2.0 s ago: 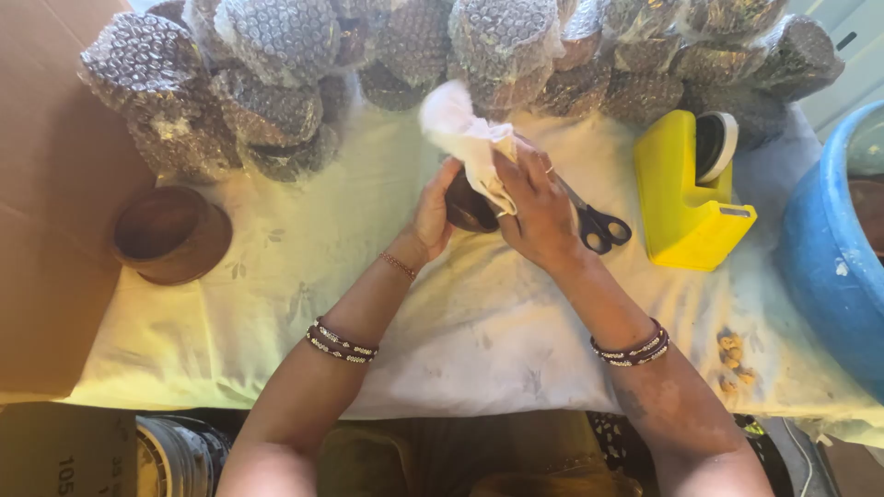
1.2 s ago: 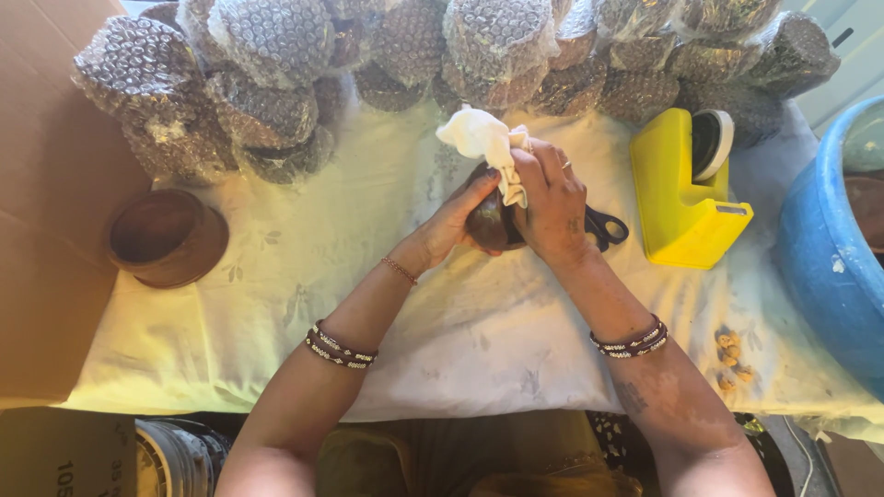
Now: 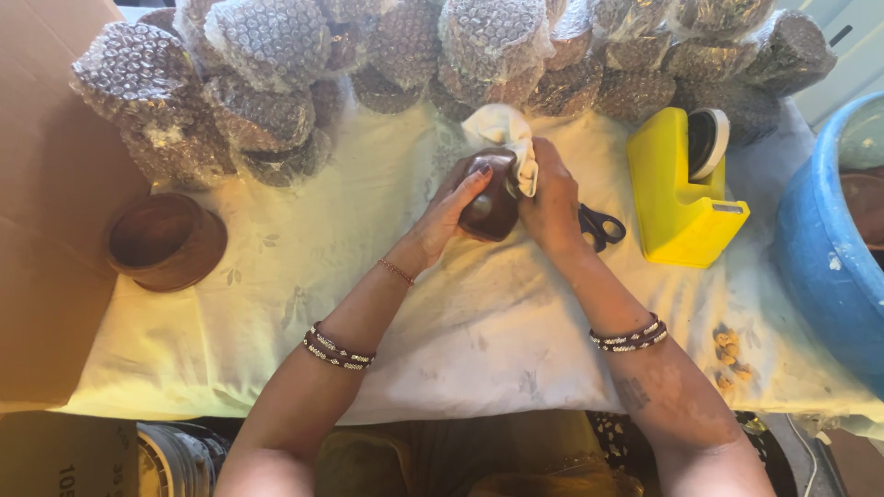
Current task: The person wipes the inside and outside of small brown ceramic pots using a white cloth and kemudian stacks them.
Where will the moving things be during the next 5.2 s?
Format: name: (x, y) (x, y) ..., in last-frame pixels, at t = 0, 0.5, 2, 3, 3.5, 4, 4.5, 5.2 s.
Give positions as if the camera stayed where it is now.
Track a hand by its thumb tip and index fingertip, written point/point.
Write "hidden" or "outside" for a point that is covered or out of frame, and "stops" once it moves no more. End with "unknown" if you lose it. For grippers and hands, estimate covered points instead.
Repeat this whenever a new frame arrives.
small brown ceramic pot with notched rim: (489, 196) (463, 182) (470, 180) (472, 178) (462, 186) (479, 188) (474, 178) (465, 176)
white cloth: (507, 141) (472, 173) (479, 192) (512, 172) (483, 188) (477, 242) (500, 199) (477, 205)
left hand: (482, 170)/(495, 154) (451, 160)/(480, 156) (466, 170)/(479, 145) (474, 171)/(475, 143) (462, 167)/(476, 153) (491, 195)/(480, 151) (473, 172)/(478, 147) (465, 164)/(484, 154)
right hand: (520, 179)/(523, 143) (489, 202)/(483, 166) (484, 212)/(470, 184) (508, 182)/(498, 165) (490, 217)/(480, 191) (490, 222)/(492, 202) (514, 182)/(500, 175) (487, 224)/(479, 195)

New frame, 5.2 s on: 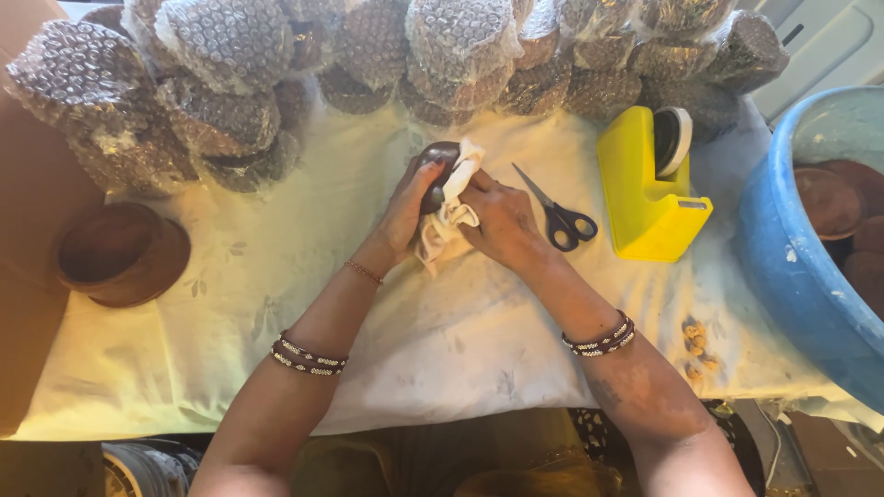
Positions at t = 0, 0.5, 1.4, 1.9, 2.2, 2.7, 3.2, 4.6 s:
small brown ceramic pot with notched rim: (438, 175) (453, 182) (411, 164) (413, 164) (429, 183) (445, 185) (440, 181) (442, 177)
white cloth: (450, 204) (472, 204) (467, 155) (464, 179) (457, 176) (464, 209) (478, 184) (470, 210)
left hand: (436, 163)/(455, 153) (464, 188)/(449, 147) (386, 145)/(420, 142) (389, 150)/(399, 133) (416, 165)/(436, 154) (451, 186)/(449, 154) (434, 166)/(442, 146) (438, 167)/(447, 145)
right hand: (461, 222)/(452, 194) (468, 219)/(469, 194) (492, 191)/(497, 134) (472, 201)/(468, 174) (460, 205)/(456, 175) (453, 218)/(451, 186) (480, 166)/(470, 150) (475, 214)/(457, 187)

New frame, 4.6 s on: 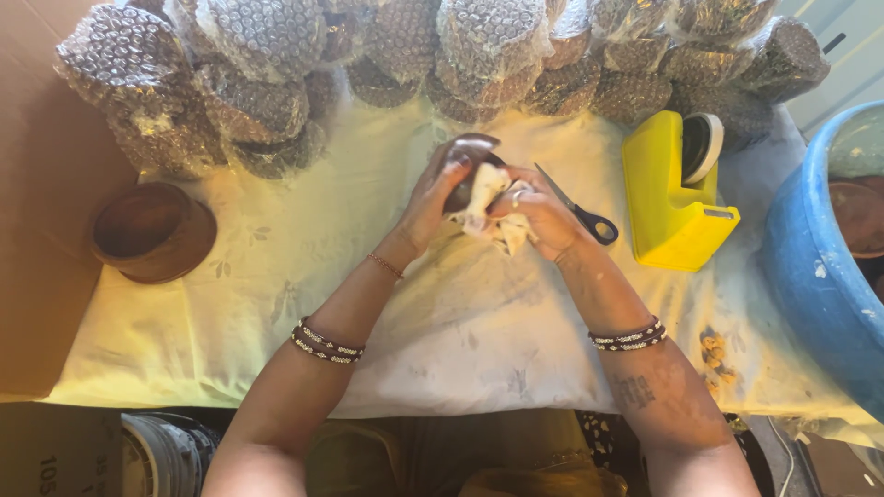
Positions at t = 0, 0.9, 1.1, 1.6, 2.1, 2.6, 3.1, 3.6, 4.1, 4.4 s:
small brown ceramic pot with notched rim: (467, 171) (461, 191) (443, 153) (471, 174) (472, 168) (479, 194) (444, 162) (450, 158) (483, 205) (479, 199)
white cloth: (493, 206) (469, 153) (436, 192) (513, 162) (493, 191) (510, 161) (489, 163) (461, 203) (516, 153) (514, 159)
left hand: (464, 161)/(474, 139) (456, 154)/(469, 144) (432, 150)/(449, 144) (462, 163)/(465, 132) (465, 177)/(463, 115) (485, 178)/(492, 148) (443, 143)/(445, 122) (431, 140)/(453, 136) (448, 156)/(458, 150) (495, 213)/(480, 149)
right hand: (498, 210)/(482, 182) (481, 182)/(481, 161) (474, 214)/(455, 188) (497, 170)/(506, 156) (488, 180)/(484, 166) (523, 184)/(519, 136) (485, 173)/(492, 146) (493, 214)/(471, 190) (531, 182)/(543, 139) (530, 191)/(525, 164)

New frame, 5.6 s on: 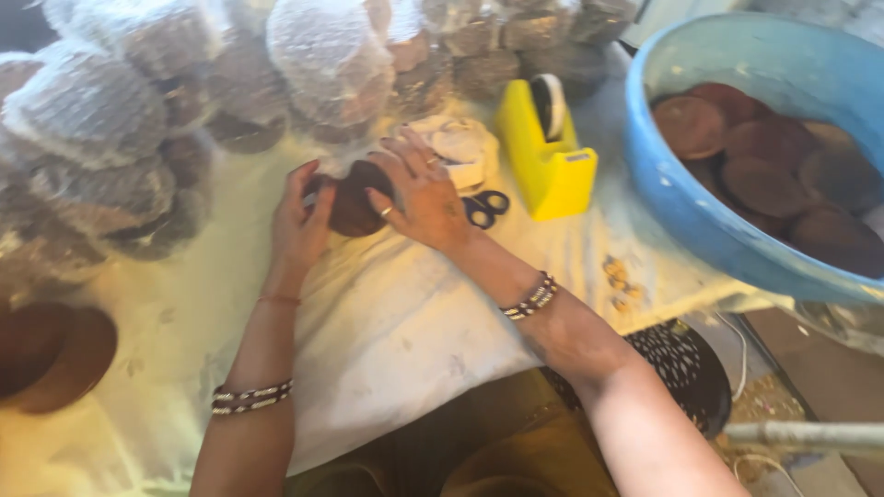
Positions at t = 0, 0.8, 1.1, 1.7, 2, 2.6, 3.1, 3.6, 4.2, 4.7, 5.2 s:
dark brown ceramic disc: hidden (761, 181) (755, 174) (630, 143) (541, 121) (375, 193) (521, 99) (724, 138) (724, 138) hidden hidden
right hand: (372, 193)/(373, 154) (723, 112)/(740, 89) (718, 178)/(727, 151) unknown

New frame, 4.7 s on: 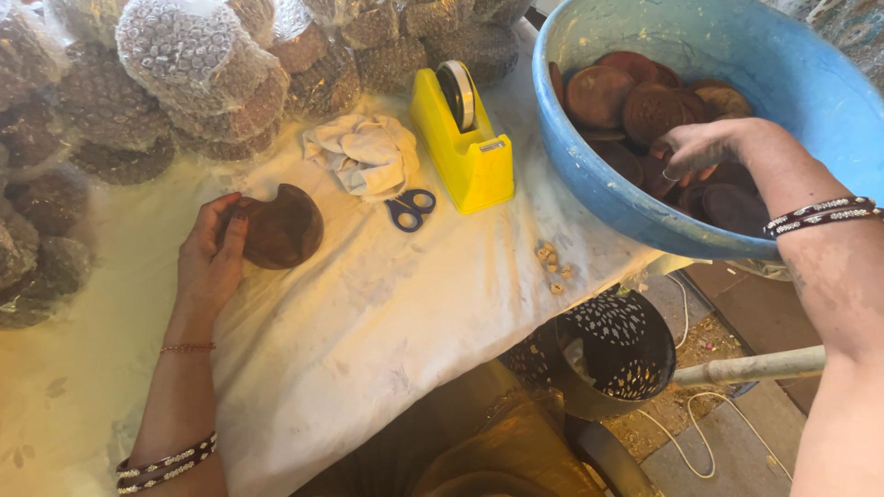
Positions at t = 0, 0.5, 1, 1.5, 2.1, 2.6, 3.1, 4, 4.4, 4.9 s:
reddish-brown ceramic disc: hidden hidden hidden (644, 144) (641, 53) (300, 182) (288, 198) (292, 182) (218, 205) (135, 222)
brown ceramic disc: hidden (668, 92) (669, 168) (660, 120) (690, 28) (339, 163) (343, 183) (659, 154) hidden hidden
left hand: (241, 215)/(240, 197) (241, 216)/(238, 198) (241, 217)/(238, 197) (243, 218)/(239, 197) (257, 214)/(250, 196) (241, 205)/(255, 195) (285, 219)/(263, 184) (294, 222)/(284, 205) (175, 209)/(191, 215) (60, 237)/(81, 218)
right hand: (657, 187)/(656, 161) (679, 92)/(676, 82) (635, 189)/(639, 180) (663, 118)/(652, 104) (697, 22)/outside (351, 165)/(332, 143) (359, 186)/(349, 168) (654, 143)/(640, 127) (642, 176)/(628, 149) (634, 199)/(627, 186)

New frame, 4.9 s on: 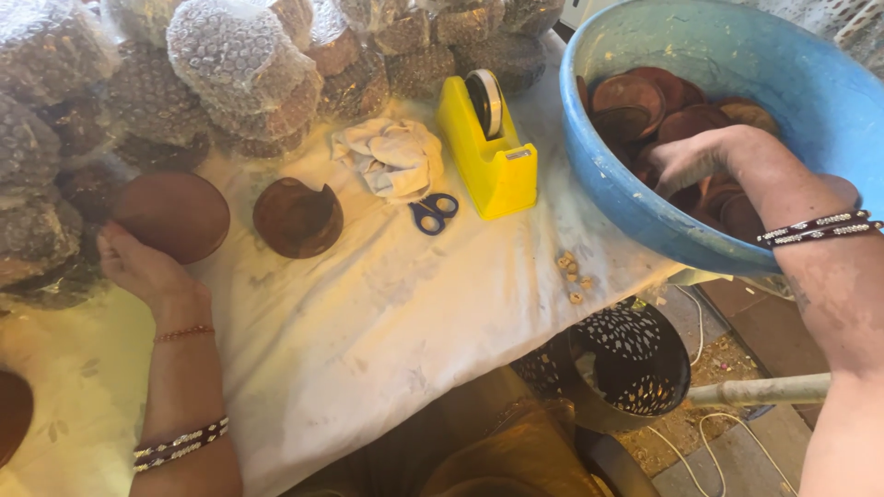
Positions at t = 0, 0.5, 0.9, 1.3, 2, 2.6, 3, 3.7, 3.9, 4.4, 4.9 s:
reddish-brown ceramic disc: (170, 217) (204, 220) (214, 218) (214, 217) (219, 216) (219, 208) (183, 235) stops
brown ceramic disc: hidden hidden hidden (751, 210) (515, 165) (287, 216) (287, 216) (281, 191) (238, 183) (221, 188) (246, 180)
small reddish-brown ceramic disc: hidden hidden hidden (694, 186) (542, 118) (309, 171) (334, 173) (377, 168) (347, 155) (310, 188) (351, 165)
left hand: (102, 228)/(121, 211) (176, 216)/(166, 208) (189, 212)/(178, 207) (196, 211)/(181, 202) (213, 208)/(184, 195) (223, 201)/(190, 188) (276, 221)/(260, 190) (272, 206)/(264, 191) (227, 197)/(216, 186) (195, 197)/(196, 189) (237, 204)/(228, 189)
right hand: (652, 211)/(645, 197) (653, 215)/(649, 192) (661, 217)/(671, 214) (685, 209)/(667, 180) (537, 148)/(515, 100) (322, 177)/(282, 163) (349, 179)/(304, 159) (376, 159)/(379, 138) (356, 162)/(356, 145) (324, 189)/(322, 180) (364, 155)/(372, 146)

